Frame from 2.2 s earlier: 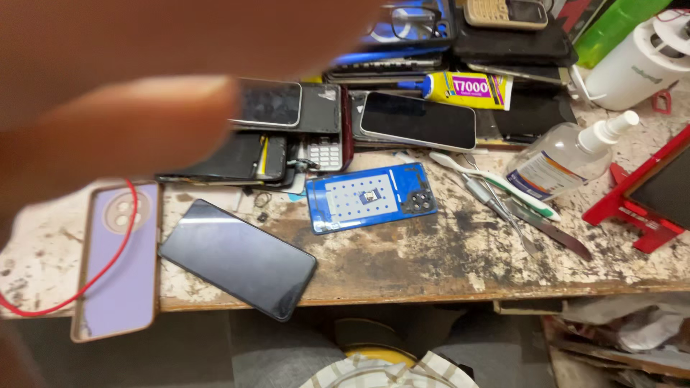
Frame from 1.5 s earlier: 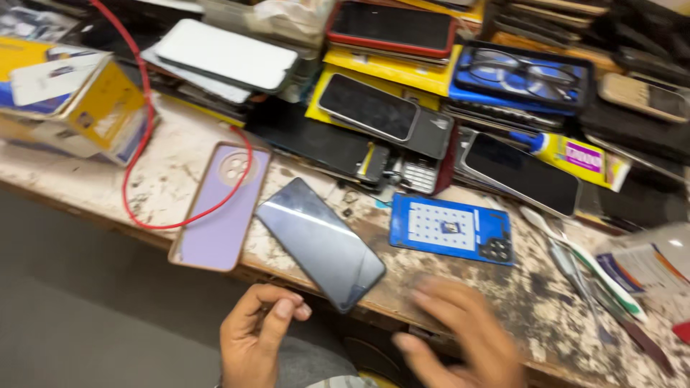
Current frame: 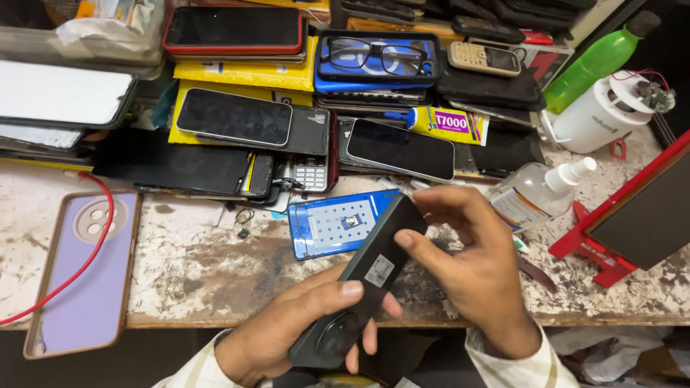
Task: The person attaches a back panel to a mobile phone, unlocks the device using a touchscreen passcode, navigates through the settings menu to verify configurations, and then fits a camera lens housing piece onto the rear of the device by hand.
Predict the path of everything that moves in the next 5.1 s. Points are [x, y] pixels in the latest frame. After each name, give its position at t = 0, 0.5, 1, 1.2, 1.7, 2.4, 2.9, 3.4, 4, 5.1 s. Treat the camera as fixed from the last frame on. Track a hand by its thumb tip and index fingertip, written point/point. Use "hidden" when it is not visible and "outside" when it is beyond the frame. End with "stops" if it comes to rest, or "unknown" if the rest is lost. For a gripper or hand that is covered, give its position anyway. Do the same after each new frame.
dark green smartphone: [361, 282] [368, 284] [369, 285] [366, 285] [363, 286] [383, 274] [337, 257] [334, 268] [339, 265] [340, 241]
flat metal pry tool: [535, 274] [535, 274] [535, 274] [535, 274] [535, 274] [535, 274] [507, 249] [496, 242] [529, 240] hidden
left hand: [354, 280]/[395, 269] [373, 298]/[392, 258] [373, 297]/[385, 254] [373, 296]/[385, 255] [375, 298]/[385, 256] [322, 294]/[371, 266] [343, 256]/[349, 220] [338, 263]/[350, 224] [341, 259]/[354, 221] [366, 266]/[355, 205]
right hand: [400, 239]/[411, 205] [410, 234]/[424, 201] [405, 235]/[421, 203] [402, 234]/[415, 202] [400, 237]/[413, 201] [449, 267]/[449, 248] [513, 262]/[519, 243] [502, 251]/[508, 241] [528, 252]/[529, 237] [402, 303]/[407, 272]

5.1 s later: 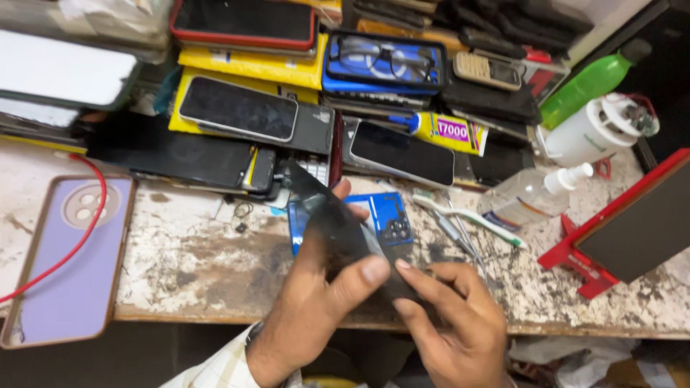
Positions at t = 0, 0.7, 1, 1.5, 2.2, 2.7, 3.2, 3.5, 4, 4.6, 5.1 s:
dark green smartphone: [347, 237] [346, 256] [349, 258] [349, 260] [353, 270] [351, 266] [351, 267] [341, 257] [346, 250] [347, 258] [348, 257]
left hand: [373, 263]/[361, 203] [287, 224]/[374, 226] [286, 230]/[375, 225] [289, 228]/[384, 232] [291, 240]/[373, 229] [297, 232]/[372, 226] [295, 231]/[373, 225] [286, 224]/[364, 218] [293, 216]/[359, 212] [338, 249]/[358, 222] [324, 248]/[356, 218]
right hand: [401, 303]/[408, 272] [390, 317]/[379, 311] [391, 318]/[380, 309] [394, 317]/[383, 306] [400, 323]/[404, 287] [399, 303]/[420, 244] [403, 310]/[426, 253] [426, 299]/[434, 257] [391, 318]/[409, 283] [360, 339]/[368, 290] [350, 346]/[360, 291]

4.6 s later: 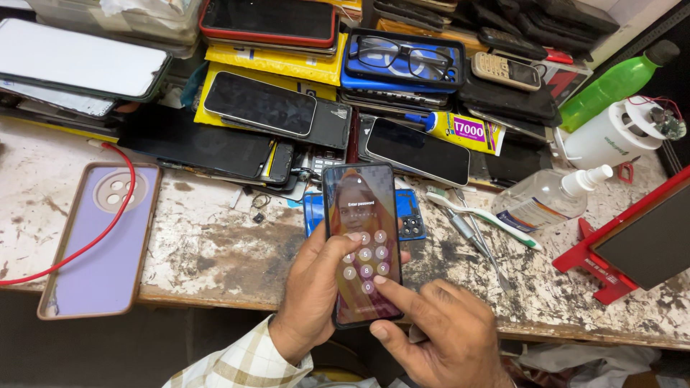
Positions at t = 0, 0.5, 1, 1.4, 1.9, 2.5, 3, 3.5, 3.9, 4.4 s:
left hand: [354, 236]/[375, 212] [341, 234]/[373, 207] [348, 237]/[375, 208] [353, 241]/[378, 213] [341, 234]/[378, 212] [334, 226]/[381, 211] [334, 235]/[370, 219] [337, 237]/[378, 227] [337, 234]/[388, 229] [323, 225]/[390, 223]
right hand: [373, 323]/[383, 276] [363, 330]/[375, 277] [381, 326]/[396, 284] [380, 314]/[395, 276] [401, 315]/[418, 289] [418, 303]/[430, 288] [397, 298]/[413, 249] [391, 295]/[406, 241] [404, 289]/[426, 234] [426, 277]/[446, 256]

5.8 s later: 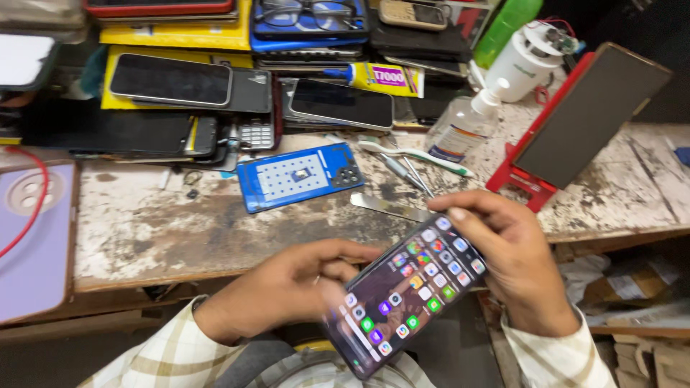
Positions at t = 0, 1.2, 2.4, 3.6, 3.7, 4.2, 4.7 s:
dark green smartphone: [405, 295] [429, 313] [405, 310] [418, 344] stops
left hand: [345, 301]/[378, 250] [429, 351]/[430, 289] [413, 330]/[407, 291] [416, 361]/[427, 340] [415, 364]/[427, 348] [410, 360]/[424, 348] [414, 358]/[428, 346]
right hand: [456, 211]/[436, 202] outside [423, 384]/[418, 368] [452, 373]/[451, 356] [449, 372]/[444, 352] [441, 370]/[441, 350] [440, 370]/[434, 345]

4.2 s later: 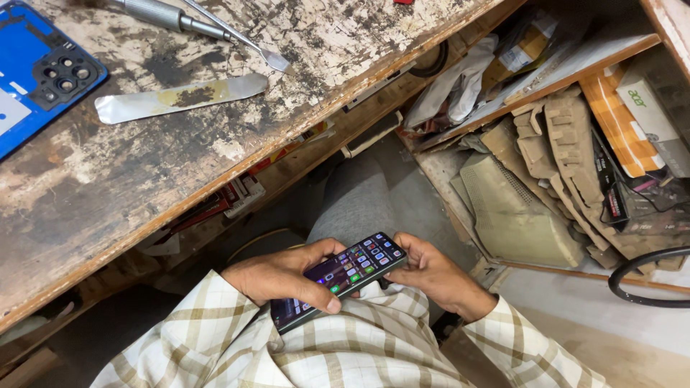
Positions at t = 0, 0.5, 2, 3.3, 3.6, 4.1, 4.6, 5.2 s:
dark green smartphone: [339, 281] [338, 280] [364, 238] [350, 215] [352, 214] [355, 216] stops
key bunch with SIM ejector pin: hidden [386, 284] [401, 292] [390, 292] [392, 297] [392, 289] [384, 280] [382, 278]
left hand: [334, 308]/[354, 273] [335, 306]/[356, 271] [378, 237]/[369, 226] [368, 203]/[351, 211] [369, 205]/[353, 212] [373, 209]/[355, 214] stops
right hand: [385, 275]/[379, 254] [386, 273]/[373, 250] [409, 296]/[407, 288] [406, 301]/[398, 295] [403, 312]/[398, 303] [387, 306]/[393, 294] [385, 291]/[386, 275] [386, 286]/[385, 274]

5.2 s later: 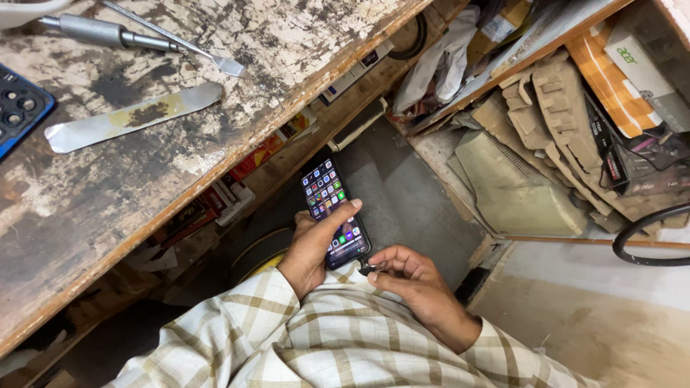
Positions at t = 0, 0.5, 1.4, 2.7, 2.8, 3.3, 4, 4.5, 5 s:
dark green smartphone: [334, 211] [337, 209] [347, 195] outside outside hidden hidden hidden hidden
key bunch with SIM ejector pin: [369, 268] [368, 267] [371, 283] hidden hidden hidden hidden hidden hidden
left hand: [355, 202]/[338, 206] [359, 202]/[332, 204] [387, 210]/[341, 192] unknown
right hand: [373, 277]/[372, 264] [374, 276]/[373, 265] [373, 299]/[382, 284] outside outside outside unknown

